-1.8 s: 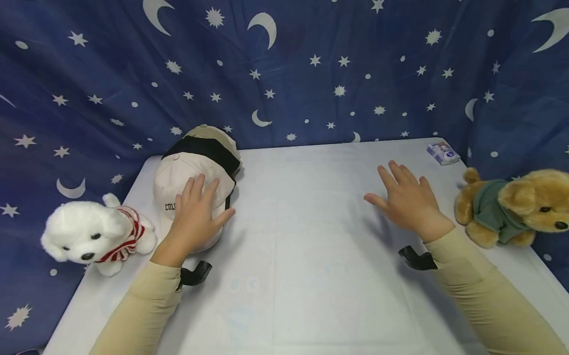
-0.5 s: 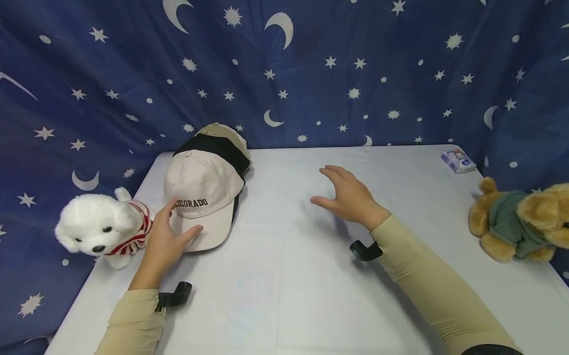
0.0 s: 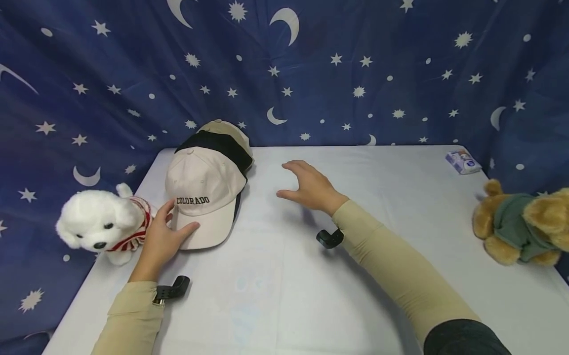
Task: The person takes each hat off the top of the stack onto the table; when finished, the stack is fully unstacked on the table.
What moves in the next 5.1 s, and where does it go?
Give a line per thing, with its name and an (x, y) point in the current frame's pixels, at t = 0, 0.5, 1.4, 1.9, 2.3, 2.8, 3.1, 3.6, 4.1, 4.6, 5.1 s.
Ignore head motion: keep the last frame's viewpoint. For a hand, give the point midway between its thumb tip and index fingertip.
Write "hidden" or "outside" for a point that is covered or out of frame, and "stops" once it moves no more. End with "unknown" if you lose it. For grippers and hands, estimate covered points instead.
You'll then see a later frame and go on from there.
cream COLORADO baseball cap: (204, 192) (204, 192) (203, 193) (201, 195) (201, 196) (202, 199) (201, 199) (209, 191) (227, 184) (266, 179) (278, 177)
left hand: (183, 210) (186, 213) (189, 214) (188, 215) (186, 215) (187, 216) (186, 217) (190, 210) (203, 205) (235, 212) (253, 212)
right hand: (279, 179) (243, 175) (223, 168) (216, 171) (216, 173) (216, 177) (213, 173) (225, 159) (247, 147) (267, 140) (289, 140)

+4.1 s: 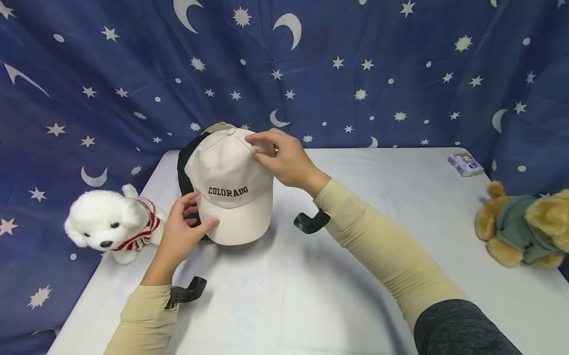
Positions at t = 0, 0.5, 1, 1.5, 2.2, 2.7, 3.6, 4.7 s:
cream COLORADO baseball cap: (231, 183) (268, 179) (280, 177) (302, 184) (336, 178) (360, 174) (392, 163) (407, 158)
left hand: (207, 205) (238, 212) (256, 212) (267, 214) (299, 211) (320, 207) (354, 198) (379, 191)
right hand: (250, 148) (270, 141) (291, 141) (309, 144) (346, 135) (373, 132) (409, 119) (427, 118)

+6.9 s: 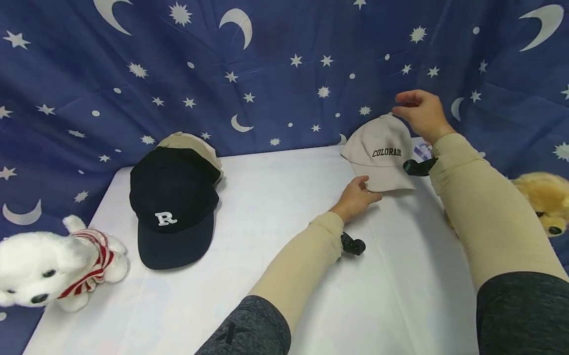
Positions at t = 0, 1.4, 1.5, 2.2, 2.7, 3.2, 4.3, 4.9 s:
left hand: (374, 186) (254, 191) (246, 194) (186, 202) (155, 213) (139, 225) (147, 230) (148, 230)
right hand: (393, 103) (325, 153) (320, 156) (286, 177) (270, 182) (254, 186) (212, 185) (186, 181)

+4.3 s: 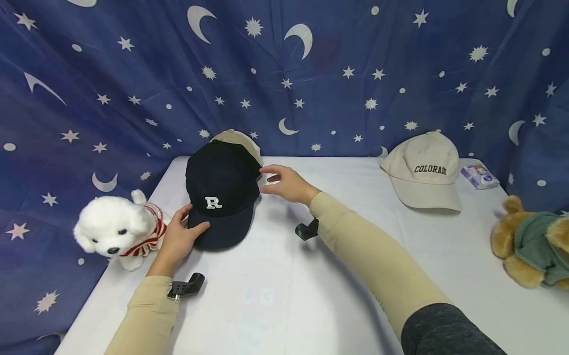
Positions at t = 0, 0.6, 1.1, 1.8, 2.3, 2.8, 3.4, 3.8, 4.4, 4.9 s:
navy baseball cap with white R: (221, 196) (220, 196) (218, 199) (223, 200) (240, 196) (262, 201) (287, 209) (306, 204) (335, 193) (351, 184)
left hand: (198, 213) (199, 213) (199, 215) (199, 215) (213, 217) (232, 219) (251, 221) (270, 219) (304, 209) (322, 199)
right hand: (259, 180) (237, 173) (230, 177) (233, 174) (254, 167) (279, 169) (307, 170) (328, 165) (354, 151) (369, 142)

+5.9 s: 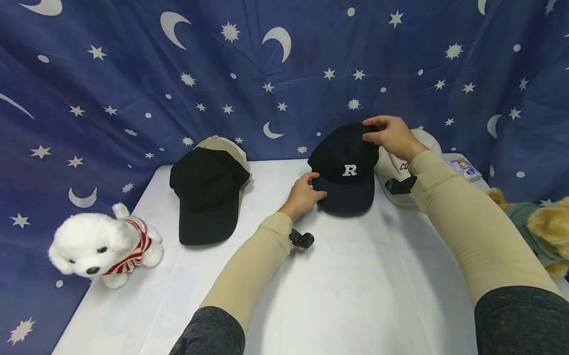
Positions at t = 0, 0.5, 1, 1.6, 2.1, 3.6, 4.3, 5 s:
left hand: (322, 183) (320, 182) (320, 181) (327, 184) (330, 183) (303, 177) (273, 190) (231, 200)
right hand: (362, 130) (359, 129) (358, 129) (361, 131) (367, 127) (379, 152) (360, 168) (323, 181)

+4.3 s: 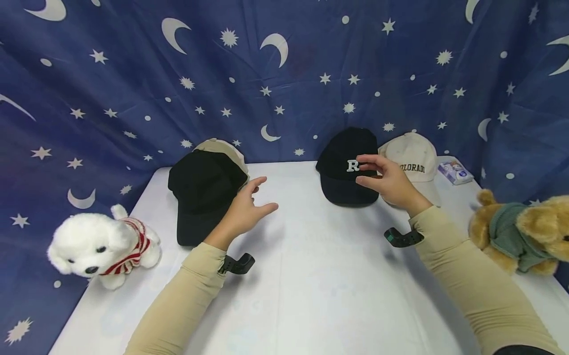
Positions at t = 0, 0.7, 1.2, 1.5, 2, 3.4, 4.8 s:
left hand: (270, 190) (229, 201) (205, 207) (195, 209) (192, 212) (184, 208) (183, 208)
right hand: (355, 169) (319, 182) (302, 189) (292, 190) (269, 190) (248, 180) (216, 176)

